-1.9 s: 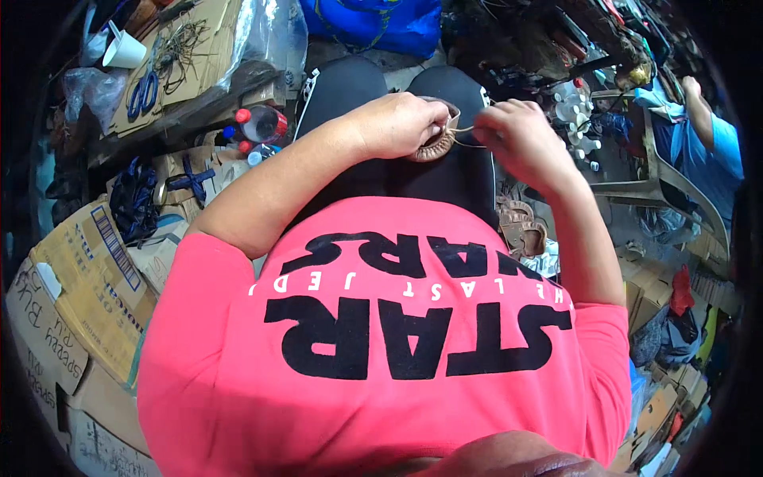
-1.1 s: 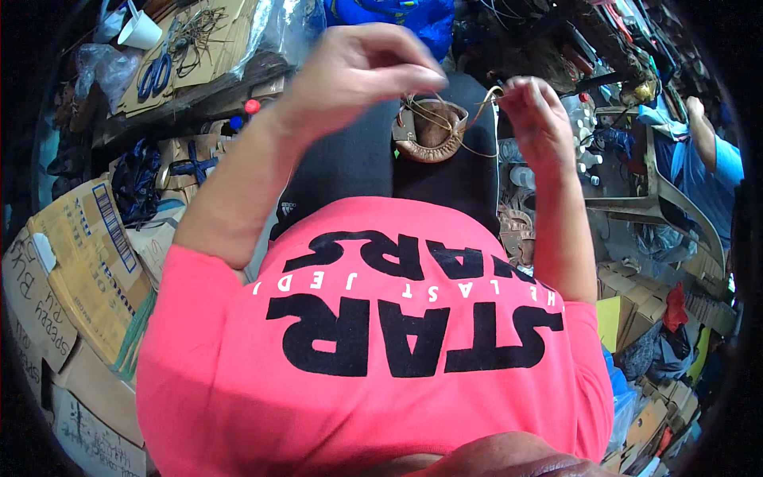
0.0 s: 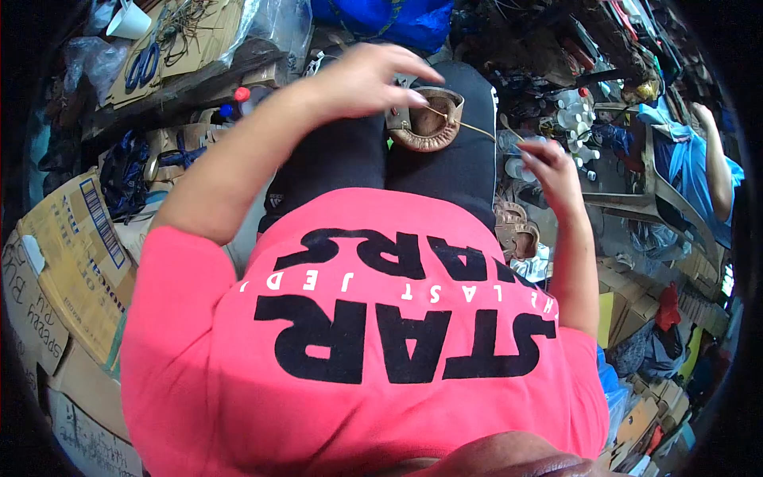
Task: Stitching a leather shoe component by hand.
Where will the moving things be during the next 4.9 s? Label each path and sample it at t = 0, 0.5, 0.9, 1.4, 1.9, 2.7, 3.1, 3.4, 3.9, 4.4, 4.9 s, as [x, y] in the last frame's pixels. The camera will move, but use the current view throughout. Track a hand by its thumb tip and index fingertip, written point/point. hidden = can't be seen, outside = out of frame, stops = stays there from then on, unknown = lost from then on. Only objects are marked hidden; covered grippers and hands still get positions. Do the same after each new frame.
brown leather shoe upper: [427, 120] [425, 131] [428, 133] [420, 136] [427, 122] [427, 122] [440, 125] [433, 137] [443, 122] [428, 140] [421, 133]
tan stitching thread with needles: [465, 125] [467, 128] [459, 128] [439, 126] [444, 123] [434, 109] [328, 88] [338, 86] [448, 123] [427, 139] [463, 145]
left hand: [412, 95]/[426, 74] [456, 121]/[450, 118] [447, 124]/[456, 122] [446, 119]/[454, 111] [365, 60]/[367, 55] [292, 60]/[297, 48] [407, 153]/[417, 134] [400, 161]/[413, 141] [414, 159]/[422, 141] [457, 122]/[458, 110] [457, 123]/[458, 121]
right hand: [528, 162]/[524, 150] [478, 129]/[473, 118] [476, 143]/[470, 132] [461, 139]/[455, 129] [494, 115]/[497, 115] [544, 156]/[546, 138] [449, 117]/[458, 100] [452, 147]/[465, 142] [464, 130]/[469, 136] [463, 148]/[471, 160] [513, 164]/[519, 181]

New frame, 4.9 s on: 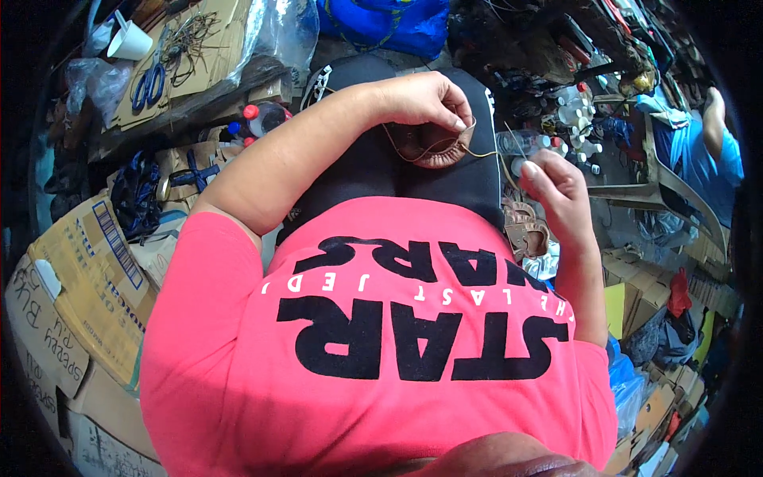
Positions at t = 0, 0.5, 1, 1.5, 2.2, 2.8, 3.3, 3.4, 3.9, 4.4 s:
tan stitching thread with needles: [472, 153] [462, 147] [463, 143] [465, 141] [454, 143] [462, 143] stops
left hand: [464, 130]/[465, 128] [452, 133]/[468, 132] [461, 132]/[472, 134] [459, 138]/[468, 133] [417, 141]/[423, 137] [432, 133]/[448, 129] [436, 135]/[452, 133] [437, 137]/[452, 134] [431, 145]/[441, 137] [426, 139]/[442, 135]
right hand: [521, 168]/[527, 183] [496, 161]/[486, 148] [491, 157]/[484, 144] [488, 148]/[477, 139] [484, 171]/[473, 147] [494, 154]/[473, 141] [498, 159]/[472, 143] [494, 159]/[472, 144] [481, 163]/[468, 146] [482, 162]/[469, 146]

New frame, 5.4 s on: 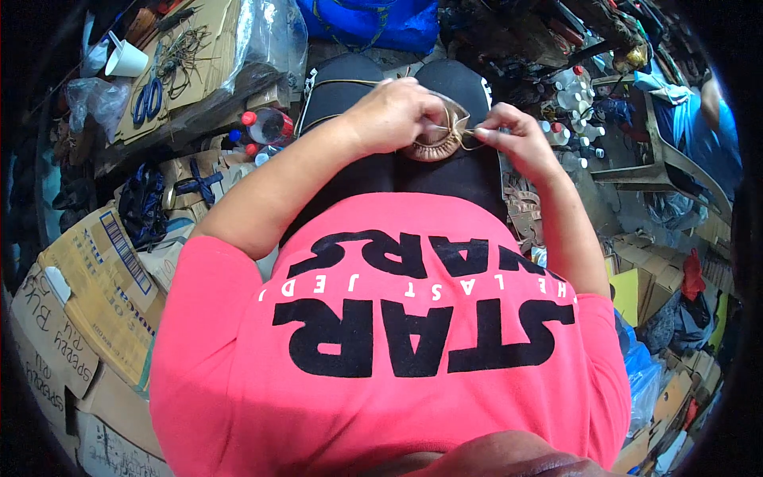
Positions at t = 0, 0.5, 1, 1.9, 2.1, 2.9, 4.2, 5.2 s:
brown leather shoe upper: [436, 134] [442, 136] [438, 136] [419, 117] [419, 117] [427, 129] [422, 142] [418, 130]
tan stitching thread with needles: [459, 132] [474, 138] [446, 103] [449, 128] [432, 110] [467, 121] [455, 139] [441, 131]
left hand: [434, 131]/[433, 122] [447, 131]/[442, 128] [434, 130]/[436, 126] [382, 136]/[377, 128] [180, 78]/[175, 74] [451, 119]/[447, 114] [441, 135]/[454, 127] [389, 145]/[400, 121]
right hand: [476, 136]/[481, 135] [515, 134]/[518, 137] [476, 138]/[475, 135] [523, 148]/[513, 145] [602, 175]/[599, 166] [482, 115]/[475, 108] [473, 144]/[466, 137] [479, 138]/[475, 131]

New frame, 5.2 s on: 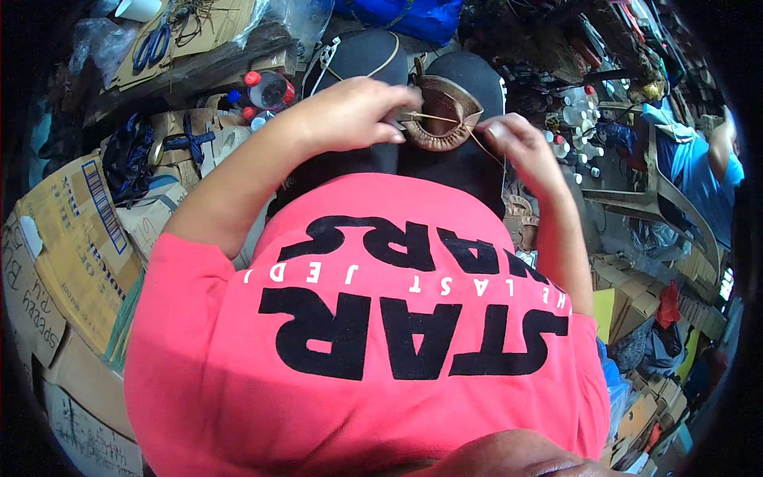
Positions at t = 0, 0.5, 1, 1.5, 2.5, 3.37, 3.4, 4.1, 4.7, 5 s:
tan stitching thread with needles: [453, 122] [445, 105] [464, 124] [445, 99] [460, 133] [369, 55] [371, 54] [470, 122] stops
left hand: [399, 126]/[414, 104] [390, 13]/[423, 41] [376, 13]/[362, 51] [277, 70]/[276, 48] [429, 142]/[441, 123] [480, 112]/[479, 102] [479, 113]/[476, 102] [474, 110]/[480, 112] stops
right hand: [490, 135]/[486, 128] [486, 125]/[496, 114] [551, 115]/[540, 147] [540, 145]/[540, 130] [478, 130]/[486, 137] [487, 148]/[499, 155] [494, 151]/[506, 159] [502, 138]/[495, 127] [496, 136]/[493, 124] [494, 140]/[493, 130]

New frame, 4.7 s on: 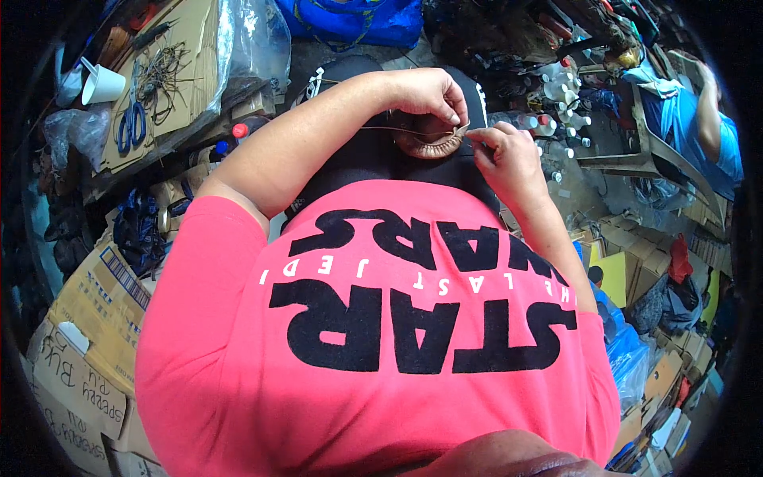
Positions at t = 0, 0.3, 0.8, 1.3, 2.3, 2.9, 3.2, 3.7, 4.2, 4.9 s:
left hand: [457, 126]/[462, 125] [457, 126]/[465, 124] [456, 129]/[465, 125] [419, 101]/[447, 95] [431, 130]/[441, 125] [432, 133]/[442, 126] [442, 134]/[445, 128] [441, 138]/[444, 133] [434, 134]/[440, 128] [441, 136]/[442, 131]
right hand: [478, 148]/[473, 136] [477, 152]/[475, 142] [480, 142]/[471, 134] [473, 147]/[467, 135] [477, 145]/[463, 134] [470, 148]/[462, 132] [464, 145]/[459, 132] stops

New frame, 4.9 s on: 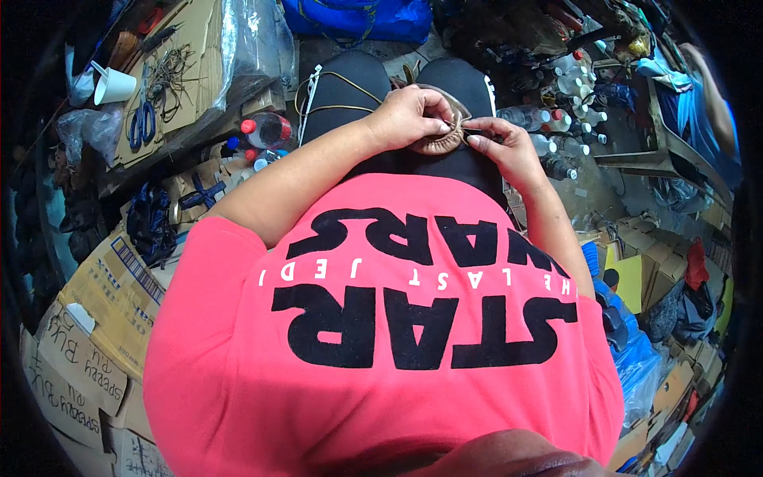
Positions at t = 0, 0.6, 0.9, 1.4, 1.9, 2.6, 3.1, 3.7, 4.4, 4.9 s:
brown leather shoe upper: [444, 126] [445, 126] [446, 130] [432, 126] [426, 115] [426, 115] [426, 126] [429, 129] [426, 135] [429, 121]
tan stitching thread with needles: [458, 128] [463, 127] [478, 130] [448, 125] [442, 117] [445, 117] [457, 115] [456, 124] [448, 131] [440, 126]
left hand: [446, 128]/[446, 123] [441, 120]/[441, 114] [447, 123]/[449, 118] [426, 119]/[427, 115] [392, 8]/[407, 37] [130, 78]/[123, 71] [444, 117]/[446, 109] [446, 124]/[455, 120] [440, 129]/[451, 124] [412, 123]/[411, 103]
right hand: [469, 139]/[464, 128] [481, 140]/[486, 137] [514, 125]/[517, 124] [481, 137]/[479, 134] [551, 72]/[530, 84] [607, 215]/[606, 212] [479, 117]/[473, 109] [468, 139]/[468, 130] [473, 139]/[462, 132] [474, 133]/[475, 124]

